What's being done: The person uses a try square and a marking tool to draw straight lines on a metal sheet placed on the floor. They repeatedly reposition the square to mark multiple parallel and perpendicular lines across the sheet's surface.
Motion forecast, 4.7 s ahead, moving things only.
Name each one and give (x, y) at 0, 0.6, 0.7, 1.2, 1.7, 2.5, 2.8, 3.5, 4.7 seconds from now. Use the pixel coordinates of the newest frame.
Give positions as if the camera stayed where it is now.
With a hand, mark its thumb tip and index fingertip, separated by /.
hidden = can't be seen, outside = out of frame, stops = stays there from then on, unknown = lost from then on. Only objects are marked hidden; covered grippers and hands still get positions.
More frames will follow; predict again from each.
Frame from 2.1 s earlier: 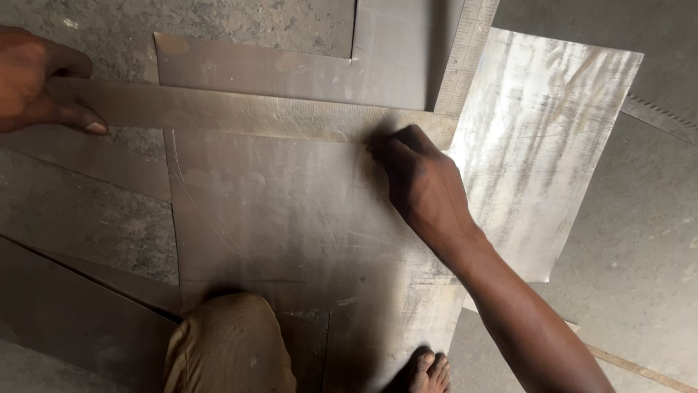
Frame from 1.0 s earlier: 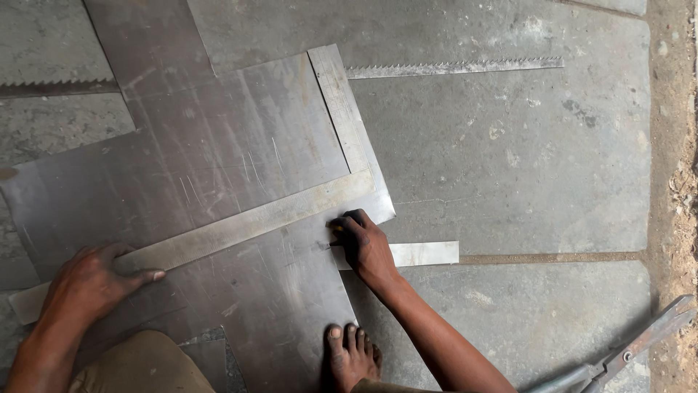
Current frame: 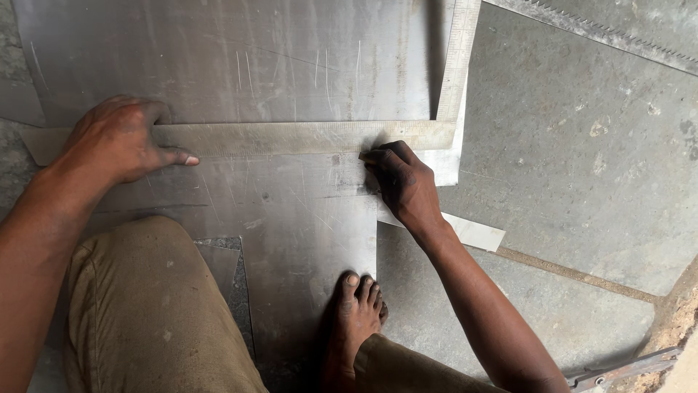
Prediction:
L-shaped steel try square: (311, 138) (314, 137) (314, 140) (312, 140) (290, 138) (218, 152) (218, 149) (232, 150) (231, 150)
thin metal marking scriber: (369, 162) (367, 159) (367, 158) (365, 156) (375, 167) (365, 156) (368, 154) (331, 159) (321, 157)
left hand: (193, 167)/(159, 118) (195, 166)/(165, 111) (194, 169)/(163, 118) (195, 169)/(162, 119) (169, 170)/(133, 121) (102, 180)/(73, 141) (89, 184)/(62, 147) (75, 185)/(57, 164) (75, 184)/(47, 151)
right hand: (371, 171)/(366, 157) (364, 212)/(369, 207) (371, 186)/(375, 188) (372, 163)/(364, 154) (377, 177)/(375, 166) (372, 163)/(364, 157) (375, 161)/(364, 158) (338, 173)/(332, 162) (326, 164)/(316, 159)

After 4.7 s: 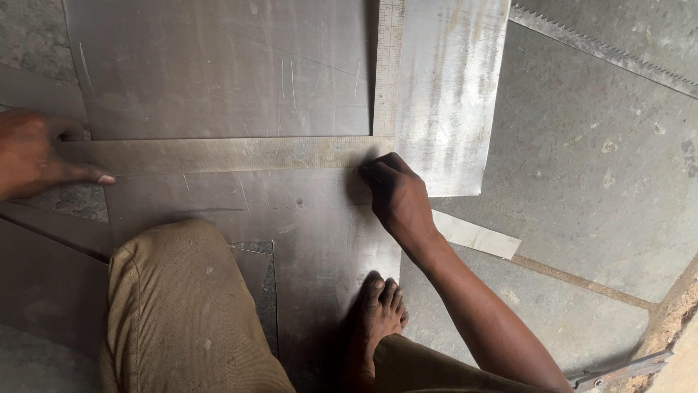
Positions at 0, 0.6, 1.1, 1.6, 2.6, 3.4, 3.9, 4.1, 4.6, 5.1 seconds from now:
L-shaped steel try square: (256, 154) (251, 158) (227, 161) (255, 156) (198, 160) (196, 156) (230, 156) (193, 155) (215, 160) (230, 159)
thin metal marking scriber: (364, 168) hidden hidden hidden (89, 182) (100, 178) (280, 144) (298, 164) (343, 214) (295, 176)
left hand: (106, 185)/(76, 151) (92, 194)/(53, 154) (44, 192)/(26, 131) (66, 189)/(47, 143) (44, 190)/(32, 135) (47, 182)/(32, 131) (48, 182)/(31, 135) (78, 175)/(61, 133) (102, 183)/(83, 150) (108, 185)/(71, 135)
right hand: (368, 175)/(359, 170) (361, 290)/(370, 288) (371, 288)/(383, 282) (358, 288)/(363, 276) (111, 202)/(89, 184) (119, 186)/(108, 185) (287, 163)/(287, 158) (310, 225)/(303, 203) (345, 221)/(344, 205) (304, 190)/(297, 175)

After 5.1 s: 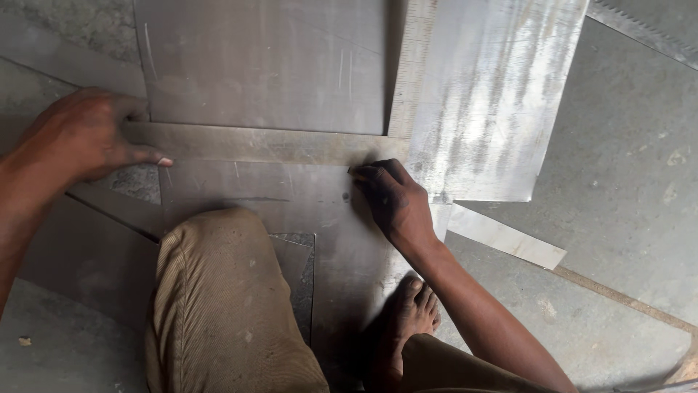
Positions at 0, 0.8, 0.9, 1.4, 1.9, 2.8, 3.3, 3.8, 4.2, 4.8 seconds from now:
L-shaped steel try square: (278, 146) (274, 144) (279, 142) (281, 145) (296, 165) (308, 195) (308, 195) (277, 191) (269, 193) (277, 192)
thin metal marking scriber: (354, 171) (345, 170) (344, 170) (339, 170) (392, 203) (526, 177) (476, 74) (508, 202) (468, 186) (451, 36)
left hand: (162, 166)/(129, 114) (162, 170)/(126, 118) (161, 166)/(124, 116) (167, 169)/(133, 119) (186, 169)/(138, 146) (244, 183)/(203, 185) (245, 180)/(208, 182) (203, 181)/(159, 186) (203, 183)/(157, 189) (208, 178)/(167, 179)
right hand: (362, 186)/(356, 170) (362, 178)/(351, 180) (348, 247)/(345, 249) (346, 178)/(338, 172) (396, 215)/(394, 208) (528, 196)/(534, 174) (486, 91)/(489, 59) (507, 225)/(515, 195) (471, 205)/(472, 183) (457, 54)/(459, 21)

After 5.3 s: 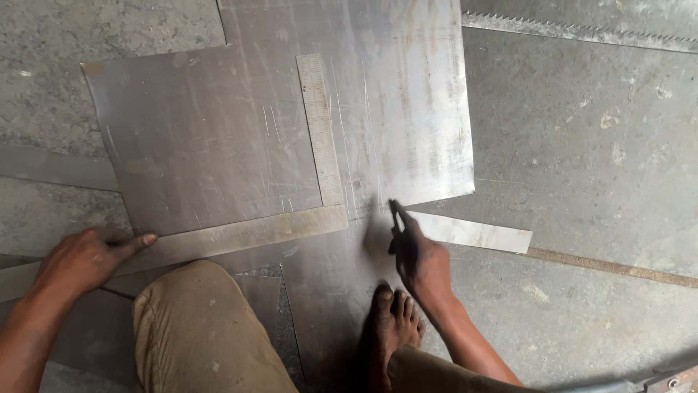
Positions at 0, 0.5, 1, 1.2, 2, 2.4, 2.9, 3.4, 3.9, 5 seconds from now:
L-shaped steel try square: (224, 239) (228, 239) (232, 235) (220, 240) (177, 249) (177, 248) (177, 247) (170, 246) (168, 248) (163, 252)
thin metal marking scriber: (394, 216) (366, 124) (350, 199) (354, 218) (271, 241) (288, 108) (292, 199) (302, 187) (268, 87) (323, 43)
left hand: (154, 242)/(124, 253) (159, 242)/(126, 255) (159, 236)/(121, 259) (139, 245)/(105, 254) (96, 260)/(44, 289) (93, 257)/(60, 278) (93, 250)/(42, 278) (82, 253)/(49, 277) (85, 250)/(48, 280) (30, 233)/(22, 251)
right hand: (397, 239)/(395, 205) (370, 146)/(371, 108) (359, 214)/(357, 189) (362, 236)/(354, 207) (289, 245)/(276, 226) (299, 132)/(299, 113) (314, 215)/(305, 189) (314, 207)/(306, 182) (278, 101)/(263, 60) (320, 63)/(338, 31)

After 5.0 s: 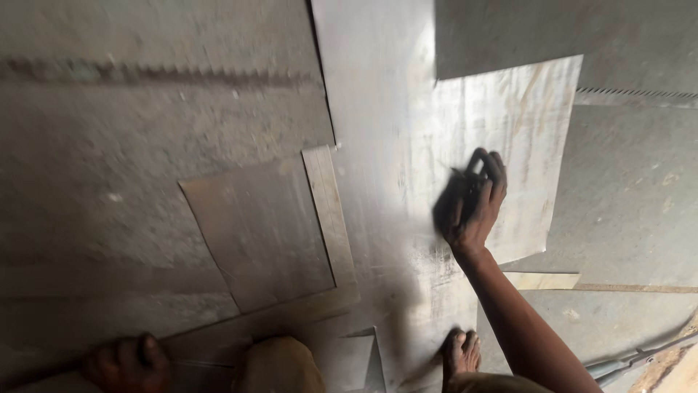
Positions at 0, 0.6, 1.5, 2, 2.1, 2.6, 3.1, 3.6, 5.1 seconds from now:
L-shaped steel try square: (262, 322) (286, 315) outside outside outside (167, 392) (166, 389) (169, 388) outside
thin metal marking scriber: (460, 174) (470, 175) (387, 357) outside outside (275, 392) outside (224, 259) hidden
cross-shaped metal sheet: (398, 191) (398, 191) (398, 191) (398, 191) (398, 191) (398, 191) (398, 191) (398, 191) (395, 218)
left hand: (147, 337)/(139, 350) (186, 338)/(185, 346) outside outside outside outside outside outside (275, 285)/(254, 286)
right hand: (456, 194)/(482, 168) (474, 191)/(495, 174) (391, 368)/(392, 352) outside outside outside/(294, 383) outside/(286, 384) (239, 267)/(217, 244) outside/(460, 382)

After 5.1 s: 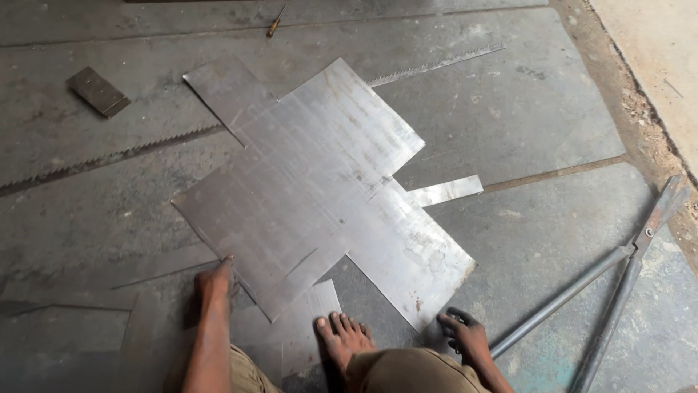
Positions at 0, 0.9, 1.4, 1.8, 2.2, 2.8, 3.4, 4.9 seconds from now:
L-shaped steel try square: (137, 333) (137, 333) (126, 381) (125, 390) outside (251, 218) (338, 187) (376, 131)
cross-shaped metal sheet: (305, 186) (259, 187) (277, 186) (294, 195) (312, 222) (299, 224) stops
left hand: (233, 256)/(223, 275) (287, 300)/(310, 311) outside outside outside (287, 279)/(244, 285) (370, 240)/(339, 233) (295, 156)/(275, 138)
right hand: (442, 315)/(449, 309) (392, 267)/(388, 278) (378, 274)/(382, 275) (399, 282)/(406, 282) (428, 305)/(437, 310) (431, 304)/(451, 309) (398, 305)/(403, 283) (357, 315)/(353, 299)

